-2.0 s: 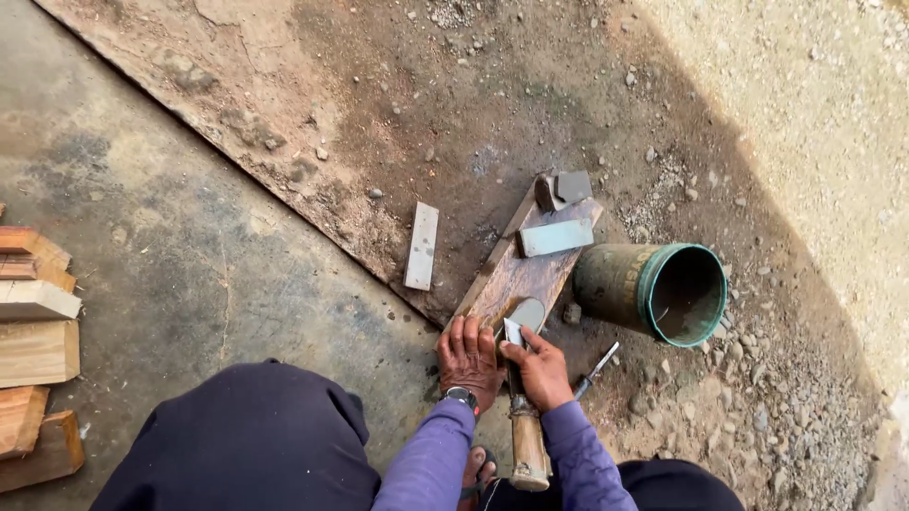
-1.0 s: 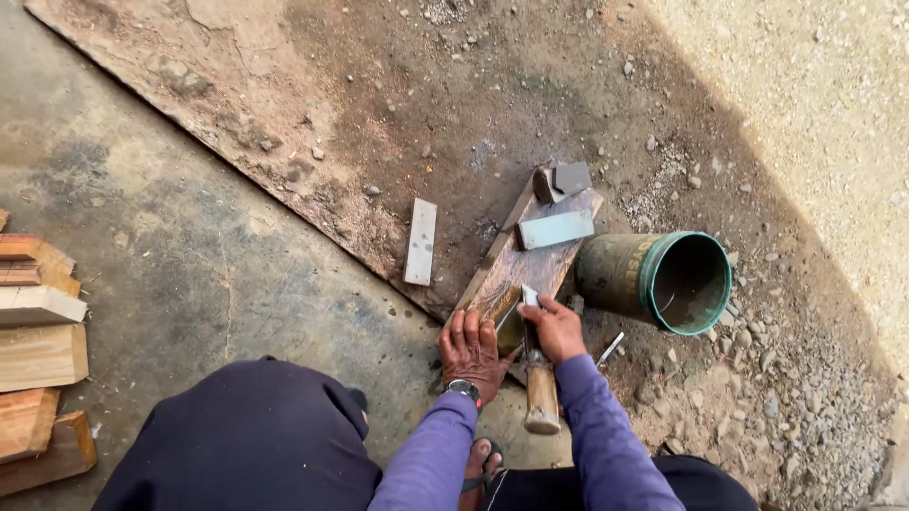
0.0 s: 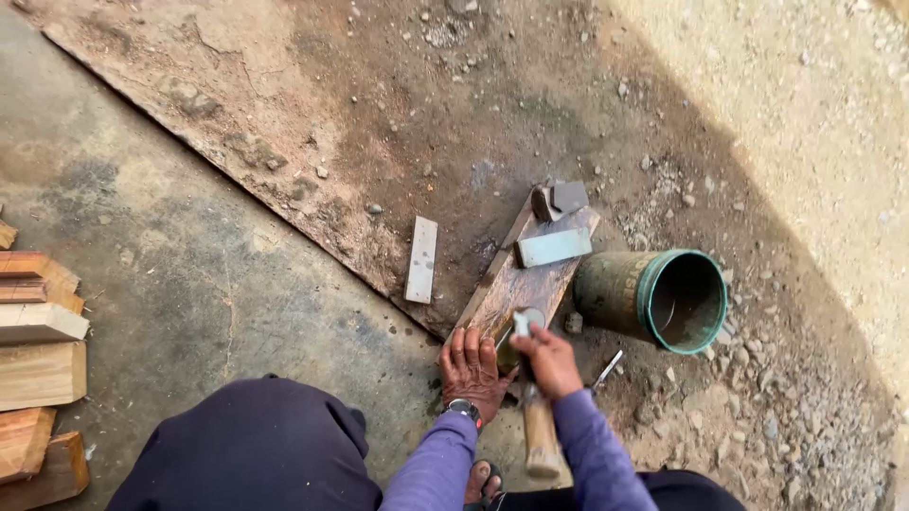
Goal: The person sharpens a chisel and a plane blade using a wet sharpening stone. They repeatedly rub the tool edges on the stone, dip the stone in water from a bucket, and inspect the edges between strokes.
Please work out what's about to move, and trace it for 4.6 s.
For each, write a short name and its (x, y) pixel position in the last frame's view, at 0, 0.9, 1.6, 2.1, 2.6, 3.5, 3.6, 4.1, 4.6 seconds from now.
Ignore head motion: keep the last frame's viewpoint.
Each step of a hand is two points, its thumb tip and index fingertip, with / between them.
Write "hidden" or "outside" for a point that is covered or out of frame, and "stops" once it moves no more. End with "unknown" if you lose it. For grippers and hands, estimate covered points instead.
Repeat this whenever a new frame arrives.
wide chisel with wooden handle: (533, 390) (552, 391) (595, 383) (549, 396) (553, 411) (555, 405) (582, 382) (575, 396) (567, 401)
right hand: (518, 337)/(527, 324) (533, 343)/(536, 331) (591, 332)/(582, 328) (548, 347)/(550, 323) (522, 360)/(527, 329) (523, 356)/(528, 325) (540, 338)/(548, 311) (536, 348)/(540, 320) (530, 355)/(533, 325)

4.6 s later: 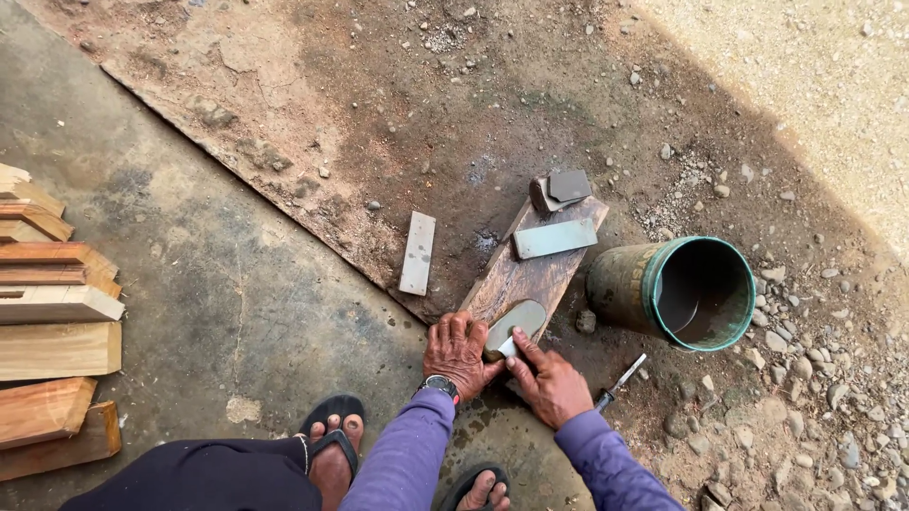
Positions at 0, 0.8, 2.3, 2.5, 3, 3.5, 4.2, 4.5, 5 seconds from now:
wide chisel with wooden handle: (560, 406) (591, 378) (576, 380) (582, 381) (567, 396) (579, 384) (579, 385) (596, 363) (591, 370)
right hand: (520, 356)/(526, 326) (539, 335)/(548, 311) (533, 335)/(545, 312) (533, 338)/(544, 312) (522, 351)/(529, 322) (562, 337)/(555, 335) (510, 356)/(523, 327) (520, 332)/(538, 310) (514, 345)/(530, 319)

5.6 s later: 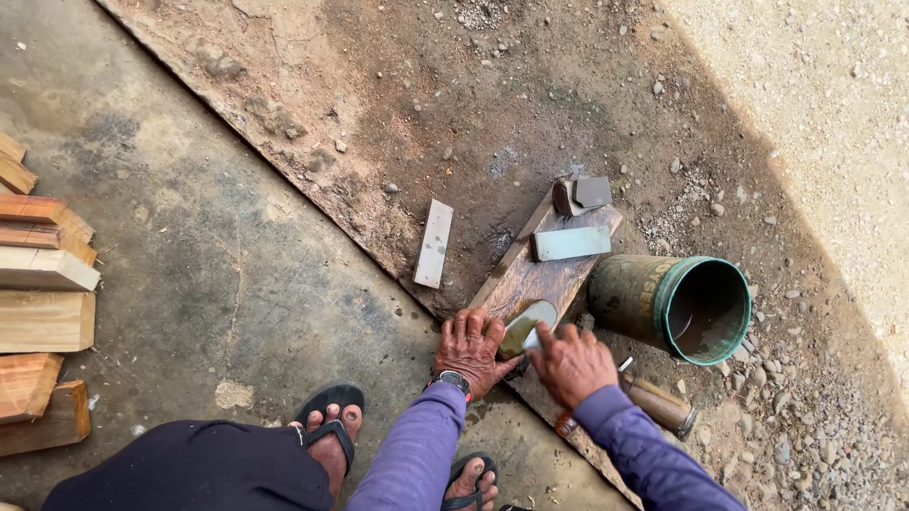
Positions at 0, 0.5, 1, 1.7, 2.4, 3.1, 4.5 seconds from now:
wide chisel with wooden handle: (606, 382) (572, 383) (571, 384) (590, 377) (607, 383) (618, 360) (577, 484)
left hand: (514, 357)/(496, 317) (516, 354)/(495, 318) (516, 354)/(496, 318) (513, 355)/(496, 318) (516, 355)/(497, 318) (515, 353)/(496, 317) (620, 475)/(608, 412)
right hand: (535, 345)/(548, 325) (569, 319)/(558, 327) (545, 329)/(555, 312) (544, 330)/(555, 308) (591, 317)/(598, 299) (546, 327)/(563, 303) (603, 428)/(584, 439)

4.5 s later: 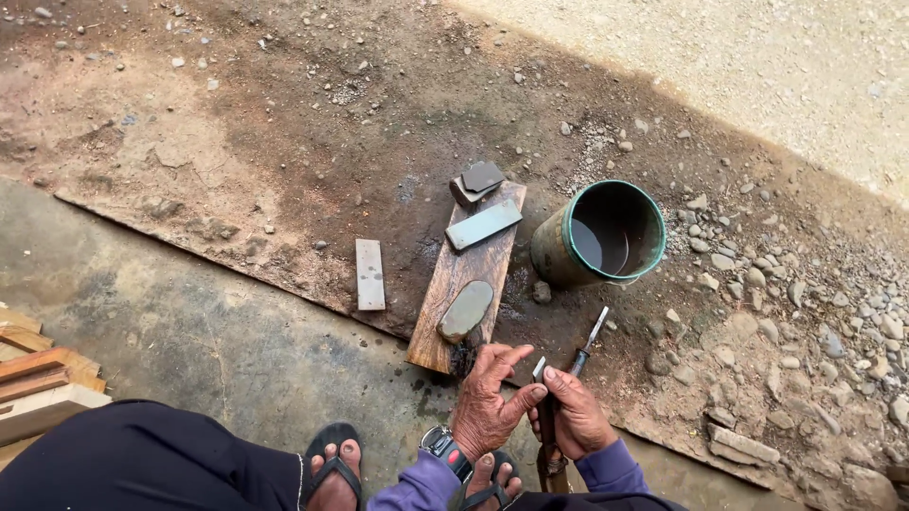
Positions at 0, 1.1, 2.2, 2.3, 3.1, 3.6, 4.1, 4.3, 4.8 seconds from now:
wide chisel with wooden handle: (548, 430) (564, 460) (562, 456) (562, 455) (553, 438) (528, 358) (533, 335) (521, 357) (524, 353)
left hand: (546, 392)/(527, 345) (570, 422)/(560, 385) (556, 410)/(556, 390) (554, 408)/(554, 391) (532, 392)/(517, 377) (469, 347)/(436, 309) (468, 343)/(438, 310) stops
right hand: (553, 368)/(541, 386) (569, 394)/(556, 405) (571, 395)/(550, 398) (570, 395)/(549, 399) (552, 375)/(536, 385) (491, 304)/(494, 296) (481, 301)/(491, 292) (468, 319)/(480, 305) (474, 309)/(485, 299)

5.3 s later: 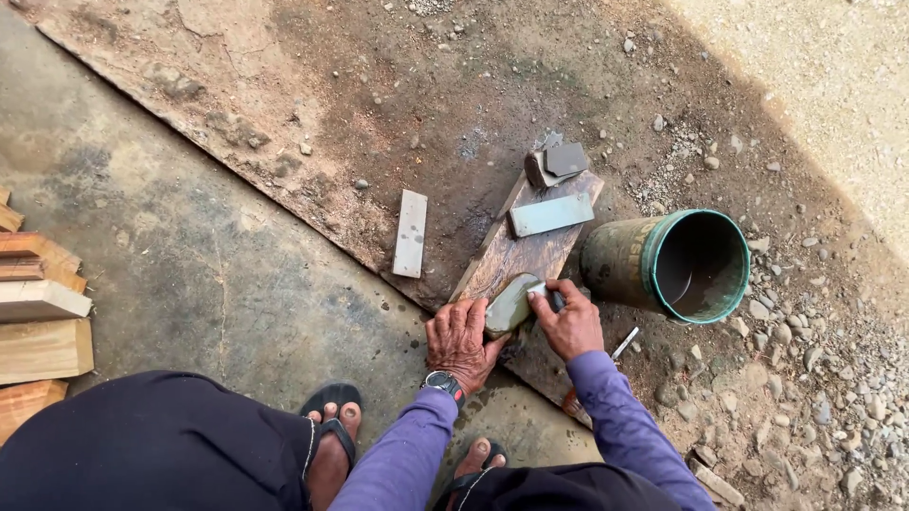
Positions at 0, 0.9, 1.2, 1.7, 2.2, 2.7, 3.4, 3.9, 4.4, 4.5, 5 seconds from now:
wide chisel with wooden handle: (582, 355) (579, 359) (579, 362) (589, 372) (610, 336) (592, 351) (597, 338) (604, 334) (588, 444) (578, 446) (596, 483)
left hand: (502, 343)/(481, 302) (497, 345)/(481, 303) (499, 344)/(480, 303) (501, 343)/(479, 304) (503, 345)/(480, 303) (504, 344)/(481, 303) (501, 347)/(483, 302) (503, 345)/(481, 302) (513, 353)/(481, 303) (539, 375)/(511, 326) (618, 446)/(613, 408)
right hand: (527, 306)/(540, 298) (521, 309)/(536, 296) (522, 312)/(532, 305) (566, 303)/(562, 290) (542, 299)/(546, 282) (513, 341)/(521, 311) (518, 321)/(532, 302) (523, 324)/(533, 304) (609, 366)/(592, 377) (607, 377)/(589, 389) (611, 410)/(594, 419)

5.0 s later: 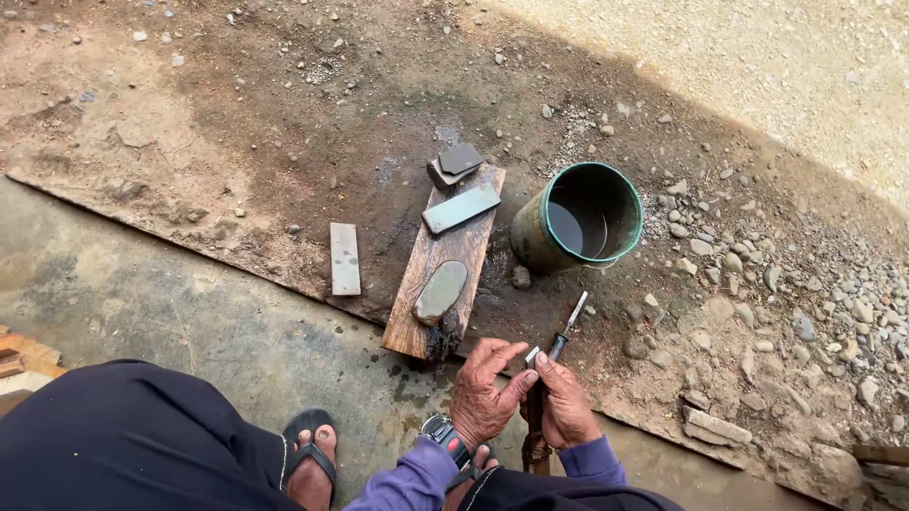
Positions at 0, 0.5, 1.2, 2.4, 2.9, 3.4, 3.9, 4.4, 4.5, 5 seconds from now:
left hand: (534, 375)/(523, 343) (537, 379)/(528, 352) (536, 380)/(527, 355) (534, 385)/(527, 357) (523, 381)/(536, 359) (526, 389)/(528, 355) (523, 391)/(526, 361) stops
right hand: (543, 355)/(531, 369) (545, 358)/(530, 371) (545, 360)/(530, 372) (539, 366)/(528, 377) stops

